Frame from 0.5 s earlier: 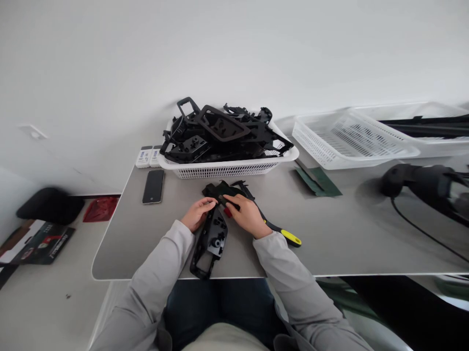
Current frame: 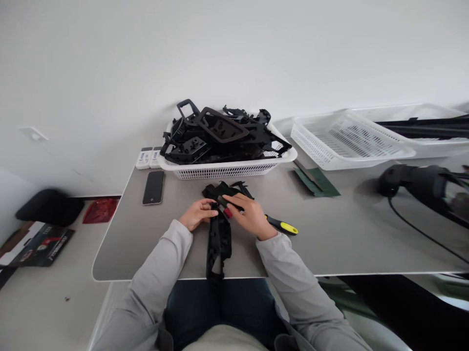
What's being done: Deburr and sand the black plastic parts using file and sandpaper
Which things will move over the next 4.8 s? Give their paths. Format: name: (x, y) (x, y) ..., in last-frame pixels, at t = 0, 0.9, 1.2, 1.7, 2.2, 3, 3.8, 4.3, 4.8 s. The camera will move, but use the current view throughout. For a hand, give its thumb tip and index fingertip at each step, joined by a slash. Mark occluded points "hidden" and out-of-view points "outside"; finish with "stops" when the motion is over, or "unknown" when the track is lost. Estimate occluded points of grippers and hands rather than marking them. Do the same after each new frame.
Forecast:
black plastic trim panel: (218, 243) (216, 242) (206, 238) (206, 236) (206, 235) (210, 231) (225, 199) (221, 192) (222, 195)
file with black and yellow handle: (259, 215) (270, 214) (267, 217) (262, 219) (262, 219) (261, 221) (277, 219) (268, 216) (250, 224)
left hand: (219, 213)/(216, 204) (217, 206)/(216, 203) (213, 199)/(216, 199) (210, 197)/(213, 198) (207, 194)/(211, 197) (203, 200)/(203, 196) (205, 199)/(193, 196) (203, 193)/(192, 197) (203, 196)/(198, 200)
right hand: (229, 204)/(220, 197) (230, 201)/(222, 194) (232, 200)/(224, 193) (229, 202)/(222, 196) (229, 203)/(222, 197) (229, 205)/(222, 198) (248, 191)/(242, 184) (238, 197)/(230, 187) (217, 209)/(211, 203)

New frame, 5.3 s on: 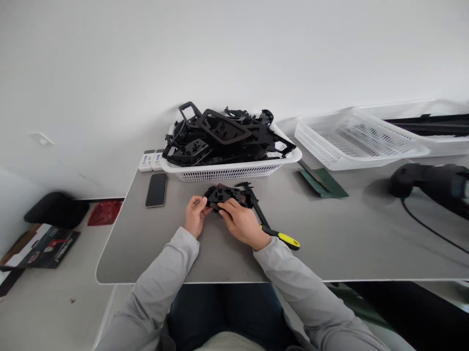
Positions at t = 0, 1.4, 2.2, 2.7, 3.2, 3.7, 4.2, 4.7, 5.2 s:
black plastic trim panel: (224, 196) (215, 193) (216, 192) (218, 192) (212, 196) (204, 198) stops
left hand: (207, 197)/(202, 202) (193, 192)/(192, 197) (193, 196)/(192, 193) (193, 198)/(190, 194) (204, 199)/(201, 196) (214, 202)/(211, 197) stops
right hand: (223, 211)/(216, 205) (232, 207)/(228, 192) (233, 206)/(228, 196) (233, 206)/(230, 190) (229, 210)/(224, 197) (226, 212)/(223, 202) (225, 212)/(222, 208) (225, 213)/(222, 210) (230, 209)/(226, 195)

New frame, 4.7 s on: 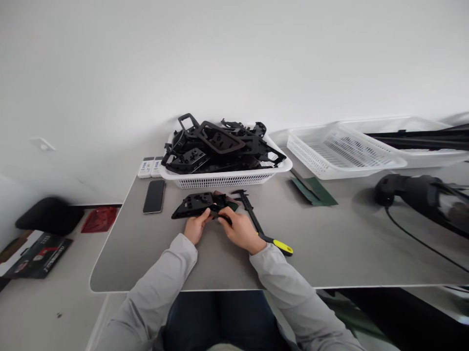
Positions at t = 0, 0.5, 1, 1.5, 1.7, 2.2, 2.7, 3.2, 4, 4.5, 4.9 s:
black plastic trim panel: (201, 205) (200, 204) (199, 205) (196, 204) (196, 204) (194, 204) (194, 204) (196, 204) (193, 205) stops
right hand: (221, 219)/(218, 216) (226, 215)/(222, 202) (226, 214)/(222, 207) (227, 214)/(223, 209) (229, 215)/(222, 207) (225, 214)/(219, 206) (225, 214)/(219, 206) (224, 215)/(221, 202) (224, 216)/(219, 208) stops

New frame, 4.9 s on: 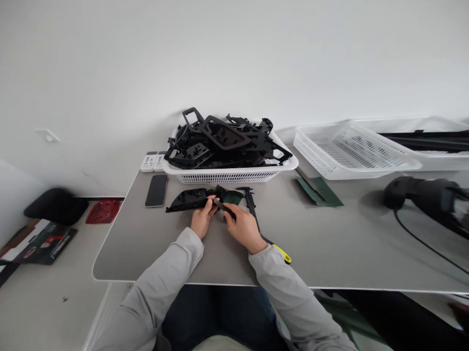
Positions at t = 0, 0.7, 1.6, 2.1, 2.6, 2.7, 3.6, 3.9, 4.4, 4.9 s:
black plastic trim panel: (193, 200) (189, 193) (202, 195) stops
file with black and yellow handle: (252, 231) (257, 224) (254, 225) (257, 228) (254, 227) (253, 226) (255, 226) (250, 224) (246, 248) (243, 251)
left hand: (211, 200)/(213, 197) (203, 195)/(202, 192) (212, 202)/(207, 197) (213, 202)/(206, 197) (210, 199)/(205, 199) (211, 199)/(206, 199) (208, 200)/(203, 196) (209, 200)/(205, 197) stops

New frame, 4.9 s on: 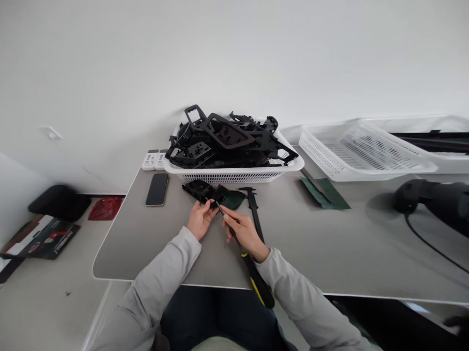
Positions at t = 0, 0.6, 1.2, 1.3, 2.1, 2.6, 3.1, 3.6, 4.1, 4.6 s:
left hand: (211, 201)/(207, 199) (210, 199)/(207, 199) (214, 202)/(206, 196) (214, 202)/(206, 195) (199, 203)/(200, 205) (200, 205)/(204, 207) (202, 205)/(204, 207) (206, 206)/(201, 207) (202, 207)/(196, 206) (204, 207)/(200, 206)
right hand: (223, 215)/(217, 206) (224, 216)/(218, 206) (234, 209)/(231, 194) (234, 209)/(231, 193) (227, 217)/(219, 208) (222, 221)/(216, 218) (222, 220)/(218, 218) (227, 218)/(221, 214) (227, 216)/(220, 209) (224, 220)/(215, 208)

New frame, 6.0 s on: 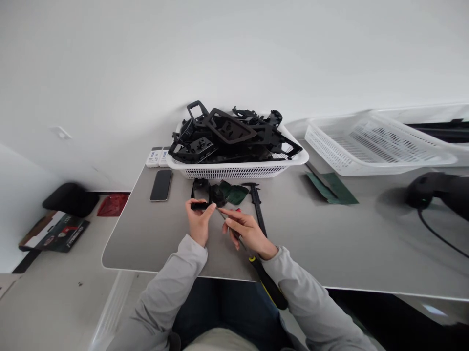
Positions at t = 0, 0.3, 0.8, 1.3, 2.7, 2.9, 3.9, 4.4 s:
black plastic trim panel: (201, 193) (193, 195) (204, 196) (228, 195) (226, 196) (226, 196) (226, 196) (223, 194)
file with black and yellow handle: (251, 256) (253, 247) (258, 237) (265, 220) (263, 225) stops
left hand: (211, 204)/(198, 202) (195, 204)/(182, 202) (190, 217)/(182, 205) (215, 210)/(210, 195) (217, 207)/(210, 195) (219, 208)/(209, 196) (218, 210)/(208, 198) (216, 204)/(206, 194)
right hand: (226, 218)/(216, 207) (234, 210)/(226, 199) (243, 203)/(231, 190) (234, 211)/(224, 202) (233, 212)/(225, 203) (233, 212)/(225, 203) (232, 214)/(224, 206) (234, 212)/(228, 203)

